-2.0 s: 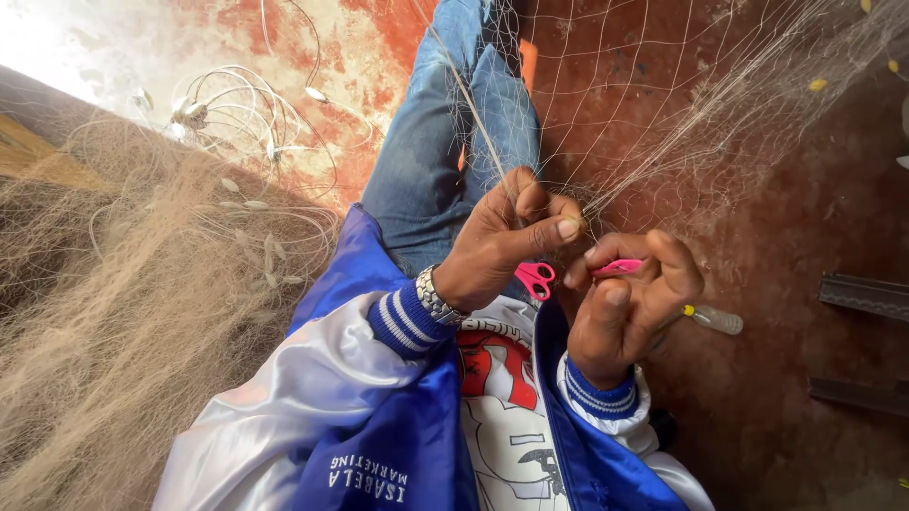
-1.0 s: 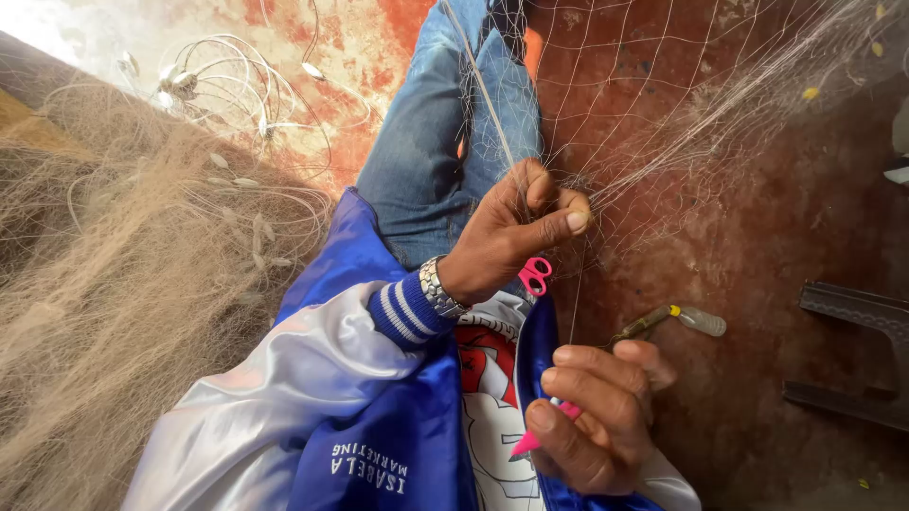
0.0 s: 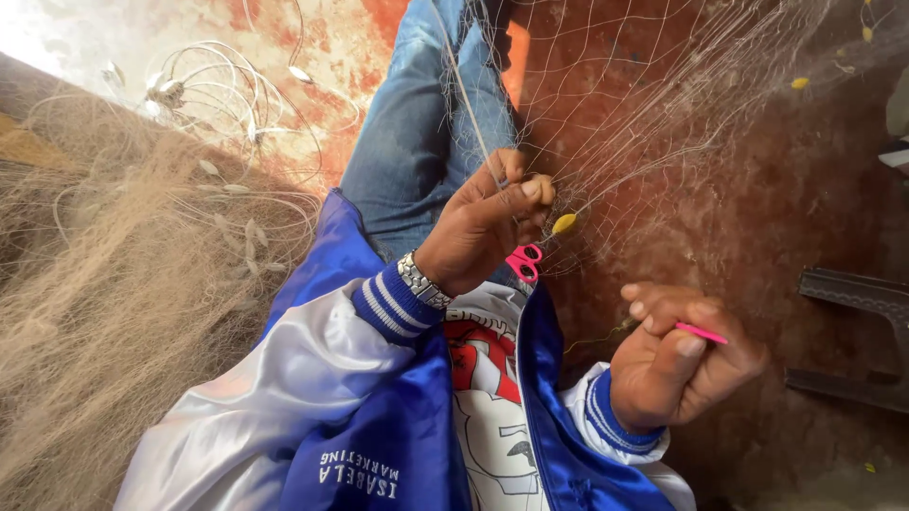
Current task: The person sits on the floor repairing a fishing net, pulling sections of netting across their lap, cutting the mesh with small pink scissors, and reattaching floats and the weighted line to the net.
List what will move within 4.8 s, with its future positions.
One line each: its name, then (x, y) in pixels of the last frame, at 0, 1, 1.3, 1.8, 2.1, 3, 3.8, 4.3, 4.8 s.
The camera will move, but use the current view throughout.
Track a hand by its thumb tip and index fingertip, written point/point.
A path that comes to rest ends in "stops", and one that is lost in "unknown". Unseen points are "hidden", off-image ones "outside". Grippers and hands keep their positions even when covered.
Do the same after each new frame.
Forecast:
pink netting needle: (689, 329) (626, 232) (590, 227) (601, 226) (588, 231) (595, 228) (727, 315) (773, 337) (826, 332)
fishing net with yellow floats: (604, 121) (605, 138) (600, 139) (599, 137) (602, 135) (600, 130) (608, 131) (646, 128) (706, 138)
left hand: (532, 194)/(513, 181) (559, 217)/(547, 183) (562, 219)/(550, 183) (563, 225)/(550, 189) (560, 224)/(546, 190) (562, 217)/(546, 190) (553, 196)/(549, 167) (577, 204)/(593, 196) (581, 184)/(576, 182)
right hand: (689, 343)/(702, 318) (619, 236)/(613, 217) (588, 223)/(579, 207) (603, 231)/(609, 224) (591, 229)/(593, 226) (593, 223)/(599, 217) (731, 339)/(741, 319) (788, 369)/(788, 332) (824, 354)/(822, 316)

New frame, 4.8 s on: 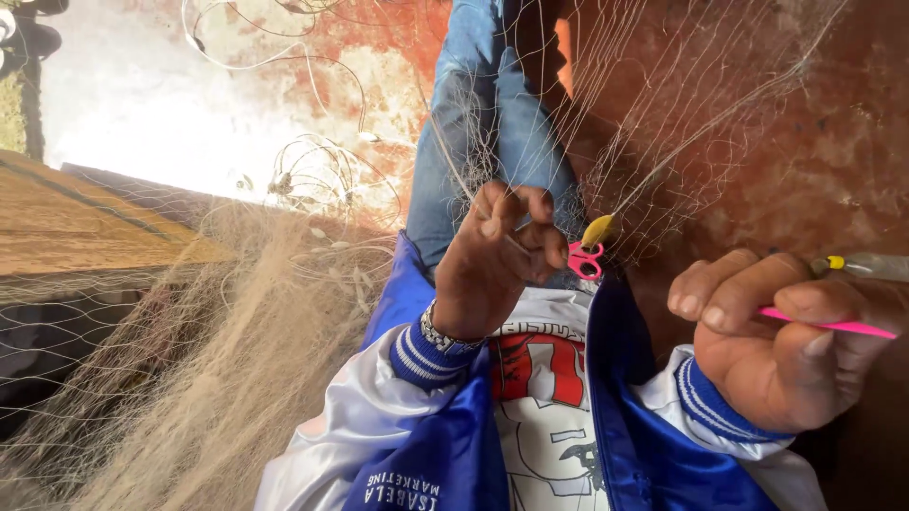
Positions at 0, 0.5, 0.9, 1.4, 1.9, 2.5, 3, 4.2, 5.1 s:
pink netting needle: (802, 321) (835, 339) (789, 374) (627, 339) (645, 398) (712, 252) (622, 221) (681, 240) (674, 289)
fishing net with yellow floats: (611, 135) (616, 126) (613, 133) (608, 135) (596, 142) (603, 139) (576, 137) (564, 146) (548, 150)
left hand: (500, 228)/(501, 224) (549, 256)/(495, 222) (552, 255)/(499, 224) (538, 237)/(495, 211) (535, 233)/(490, 218) (529, 232)/(489, 223) (499, 216)/(472, 200) (514, 225)/(483, 204) (494, 222)/(466, 204)
right hand: (811, 347)/(788, 305) (847, 366)/(817, 326) (759, 373)/(748, 335) (620, 344)/(609, 316) (634, 399)/(617, 373) (683, 257)/(671, 261) (588, 218)/(590, 228) (669, 225)/(662, 224) (720, 311)/(679, 273)

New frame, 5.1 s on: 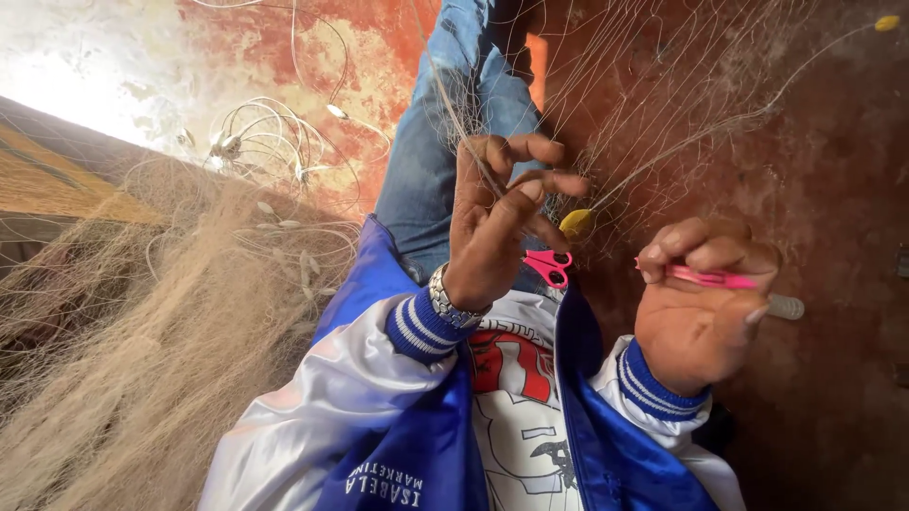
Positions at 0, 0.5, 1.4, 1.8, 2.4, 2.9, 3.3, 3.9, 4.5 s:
pink netting needle: (703, 277) (670, 191) (601, 209) (550, 294) (613, 253) (603, 209) (598, 203) (642, 190) (653, 193)
left hand: (534, 191)/(507, 169) (548, 206)/(504, 193) (571, 224)/(524, 202) (562, 213)/(512, 198) (569, 219)/(519, 196) (565, 222)/(515, 205) (572, 221)/(521, 206) (571, 210)/(531, 204) (571, 222)/(535, 209)
right hand: (752, 298)/(706, 264) (656, 188)/(662, 170) (547, 244)/(553, 230) (509, 316)/(511, 301) (635, 235)/(623, 213) (600, 223)/(605, 199) (601, 207)/(598, 176) (640, 198)/(647, 173) (645, 208)/(679, 162)

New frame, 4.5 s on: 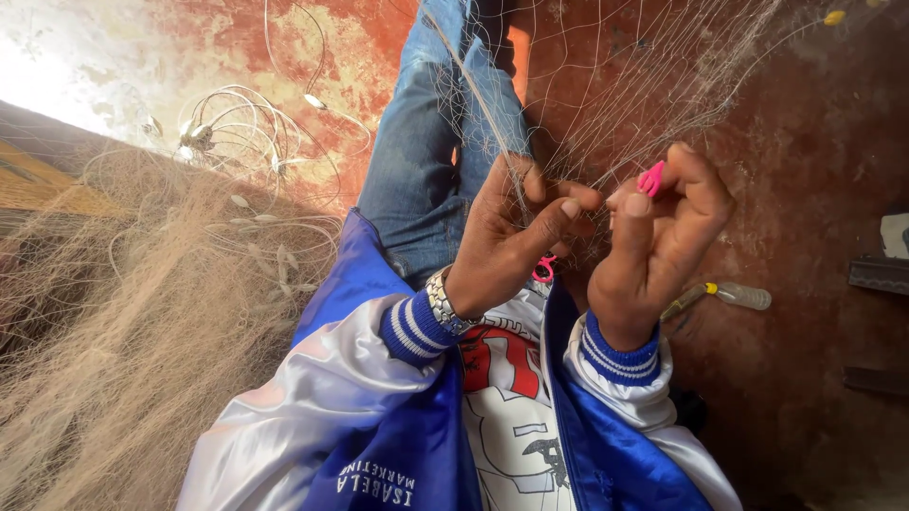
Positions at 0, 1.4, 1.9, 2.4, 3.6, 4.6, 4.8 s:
pink netting needle: (650, 182) (566, 361) (706, 336) (590, 342) (584, 209) (572, 207) (566, 212)
fishing net with yellow floats: (611, 121) (601, 126) (597, 125) (592, 120) (580, 122) (576, 124) (571, 128)
left hand: (569, 210)/(534, 197) (559, 215)/(509, 194) (553, 215)/(503, 199) (588, 238)/(515, 207) (536, 205)/(504, 216) (538, 205)/(504, 215) (531, 194)/(507, 221)
right hand: (643, 197)/(676, 152) (542, 342)/(537, 333) (734, 362)/(723, 345) (582, 347)/(551, 322) (586, 210)/(591, 203) (572, 207)/(580, 198) (563, 211)/(570, 198)

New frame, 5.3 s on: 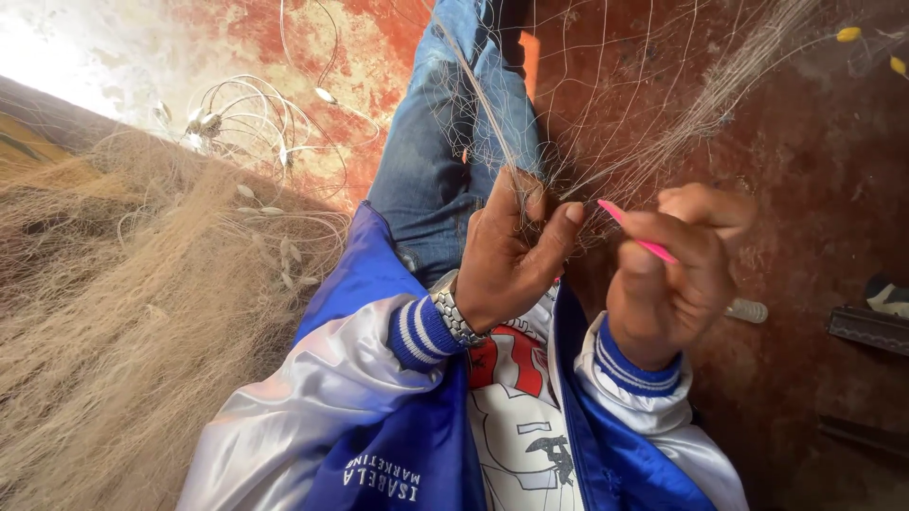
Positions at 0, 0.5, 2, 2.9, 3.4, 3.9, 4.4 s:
pink netting needle: (636, 231) (714, 316) (585, 220) (528, 215) (514, 209) (523, 225) (527, 232)
small pink scissors: (565, 259) (565, 259) (565, 259) (567, 267) (567, 270) (643, 235) (629, 188)
fishing net with yellow floats: (608, 128) (608, 128) (619, 116) (599, 111) (591, 107) (598, 108) (600, 108)
left hand: (570, 202)/(537, 217) (578, 217)/(530, 198) (573, 206)/(577, 194) (490, 156)/(499, 151) (471, 155)/(481, 149) (491, 175)/(501, 169) (511, 184)/(521, 178)
right hand: (631, 248)/(624, 223) (743, 354)/(733, 308) (559, 203)/(577, 203) (504, 240)/(511, 227) (575, 275)/(561, 260) (615, 227)/(623, 213) (597, 172)/(621, 148)

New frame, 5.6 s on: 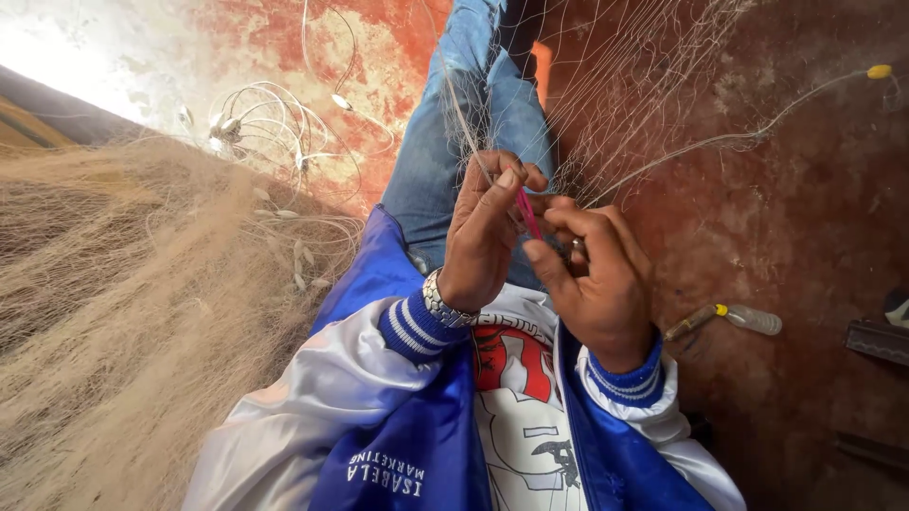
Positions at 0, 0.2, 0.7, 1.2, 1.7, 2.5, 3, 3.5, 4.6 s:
pink netting needle: (528, 216) (531, 209) (583, 213) (568, 196) (506, 135) (519, 126) (524, 128) (518, 89) (764, 71)
small pink scissors: (572, 248) (566, 245) (607, 250) (604, 251) (536, 238) (537, 247) stops
fishing net with yellow floats: (596, 125) (593, 124) (598, 123) (599, 126) (590, 72) outside outside outside (602, 46)
left hand: (503, 172)/(510, 171) (515, 181)/(522, 181) (512, 183)/(505, 160) (565, 208)/(531, 179) (493, 118)/(456, 116) (506, 94)/(475, 92) (511, 118)/(483, 113) (521, 90)/(492, 86) (542, 157)/(524, 132)
right hand: (525, 234)/(548, 213) (526, 227)/(540, 220) (578, 234)/(584, 234) (568, 217)/(586, 213) (538, 238)/(537, 236) (498, 190)/(492, 184) (596, 184)/(579, 175) (539, 128)/(529, 108) (720, 123)/(714, 100)

